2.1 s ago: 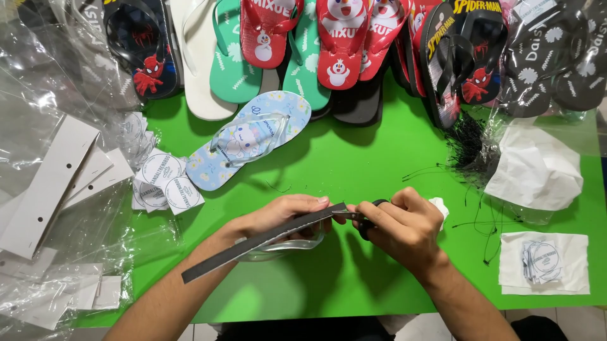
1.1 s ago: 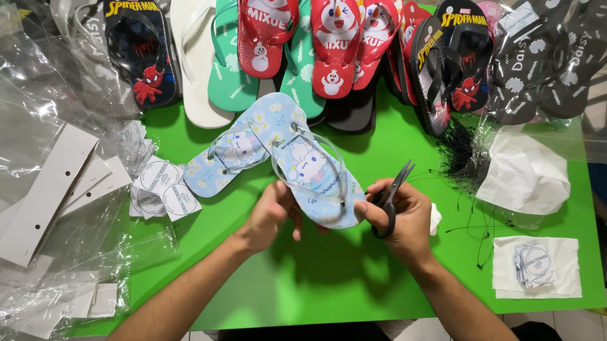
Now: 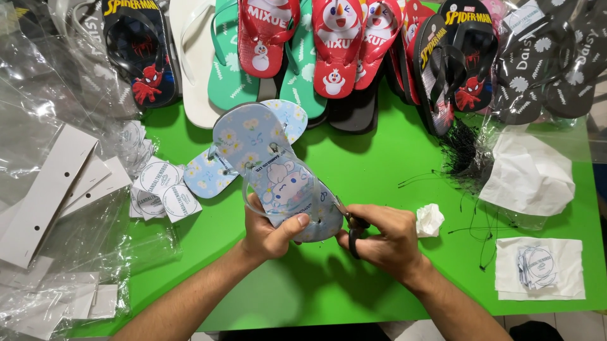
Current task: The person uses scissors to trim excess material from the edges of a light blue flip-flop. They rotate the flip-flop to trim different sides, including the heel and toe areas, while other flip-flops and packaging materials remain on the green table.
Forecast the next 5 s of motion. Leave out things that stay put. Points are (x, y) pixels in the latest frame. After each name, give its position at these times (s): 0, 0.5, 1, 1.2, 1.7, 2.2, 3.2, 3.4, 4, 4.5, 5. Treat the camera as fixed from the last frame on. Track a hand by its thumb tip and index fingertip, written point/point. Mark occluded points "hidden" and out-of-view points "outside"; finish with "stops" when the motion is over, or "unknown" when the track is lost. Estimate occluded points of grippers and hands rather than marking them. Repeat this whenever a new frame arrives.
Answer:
left hand: (308, 207)/(306, 196) (304, 218)/(302, 199) (301, 214)/(300, 197) (302, 211)/(300, 193) (300, 209)/(296, 188) (297, 207)/(288, 176) (303, 207)/(293, 185) (301, 207)/(292, 187) (302, 209)/(292, 189) (303, 209)/(292, 191) (306, 217)/(301, 197)

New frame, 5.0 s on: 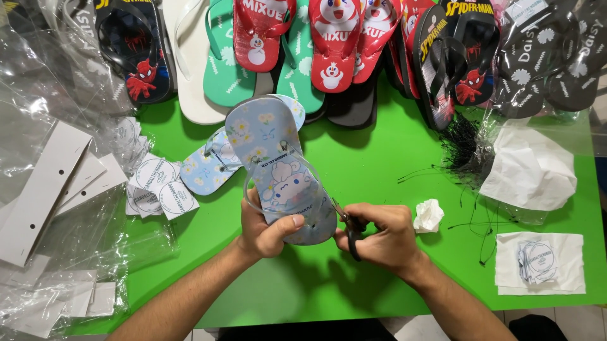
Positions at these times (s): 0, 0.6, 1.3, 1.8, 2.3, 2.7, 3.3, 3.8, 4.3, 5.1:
left hand: (304, 215)/(299, 194) (307, 217)/(301, 203) (309, 219)/(303, 205) (300, 215)/(297, 197) (303, 215)/(298, 196) (302, 213)/(295, 200) (295, 211)/(290, 195) (298, 212)/(295, 192) (303, 218)/(301, 202) (306, 220)/(305, 206)

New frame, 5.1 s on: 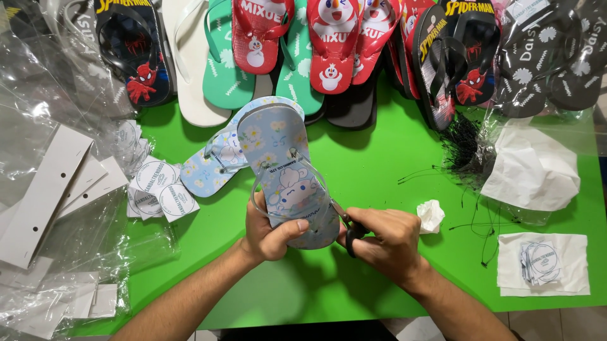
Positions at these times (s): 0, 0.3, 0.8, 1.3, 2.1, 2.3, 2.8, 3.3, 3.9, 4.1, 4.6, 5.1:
left hand: (305, 220)/(304, 206) (301, 218)/(301, 201) (306, 219)/(299, 207) (307, 220)/(298, 214) (303, 226)/(301, 198) (303, 226)/(301, 205) (303, 222)/(300, 204) (303, 217)/(302, 199) stops
right hand: (339, 224)/(344, 216) (338, 227)/(345, 213) (336, 225)/(344, 223) (338, 225)/(344, 219) (333, 228)/(342, 227) (333, 228)/(341, 228) (336, 224)/(344, 224) stops

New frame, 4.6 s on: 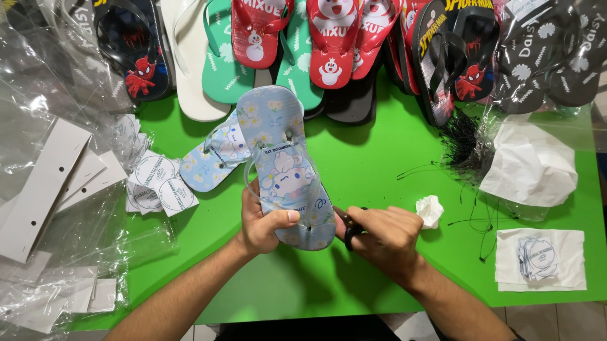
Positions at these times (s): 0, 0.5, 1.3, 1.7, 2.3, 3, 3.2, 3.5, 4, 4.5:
light blue cartoon flip-flop: (285, 170) (289, 171) (287, 171) (284, 169) (272, 164) (261, 162) (261, 161) (261, 162) (273, 164) (277, 165)
left hand: (297, 211)/(297, 191) (300, 216)/(301, 192) (303, 213)/(300, 194) (302, 211)/(297, 191) (297, 206)/(289, 183) (289, 202)/(283, 177) (290, 202)/(282, 173) (292, 202)/(285, 171) (301, 206)/(297, 188) (300, 207)/(293, 200)

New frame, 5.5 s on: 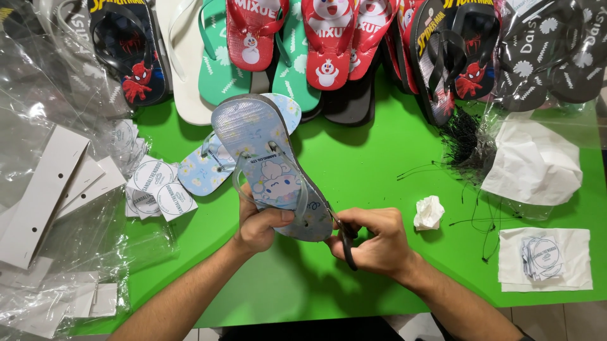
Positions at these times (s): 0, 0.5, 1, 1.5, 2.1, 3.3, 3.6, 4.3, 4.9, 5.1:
left hand: (294, 213)/(284, 205) (291, 211)/(283, 201) (290, 210)/(283, 197) (288, 210)/(282, 195) (286, 209)/(280, 191) (287, 210)/(286, 187) (286, 210)/(277, 178) (287, 209)/(287, 183) (286, 208)/(286, 179) (275, 199)/(263, 163)

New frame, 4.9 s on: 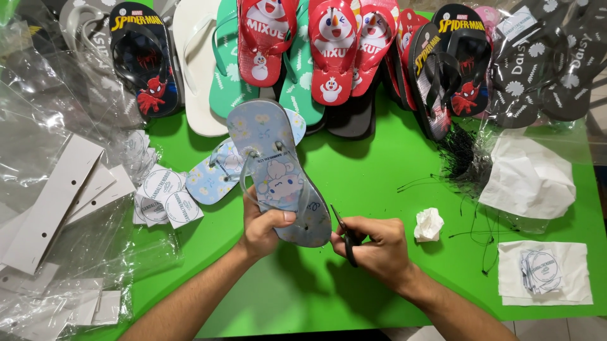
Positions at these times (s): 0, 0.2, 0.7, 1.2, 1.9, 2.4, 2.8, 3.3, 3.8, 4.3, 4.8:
light blue cartoon flip-flop: (277, 175) (270, 170) (273, 170) (283, 176) (347, 233) (351, 227) (330, 209) (300, 189) (293, 184) stops
black-handled scissors: (346, 234) (351, 230) (344, 238) (350, 236) (414, 196) (412, 195) (402, 197) (359, 238) (353, 235) stops
left hand: (290, 215)/(290, 187) (278, 207)/(267, 172) (286, 214)/(282, 177) (295, 218)/(294, 181) (321, 261)/(356, 224) (355, 276)/(349, 185) (322, 217)/(324, 181) (301, 201)/(285, 167) (294, 200)/(272, 176) stops
right hand: (332, 237)/(337, 236) (332, 234)/(343, 232) (329, 239)/(337, 233) (333, 232)/(340, 228) (393, 197)/(393, 193) (388, 190)/(395, 189) (371, 202)/(380, 192) (345, 240)/(348, 234) (346, 237)/(345, 227) (343, 235)/(344, 229) (346, 228)/(348, 231)

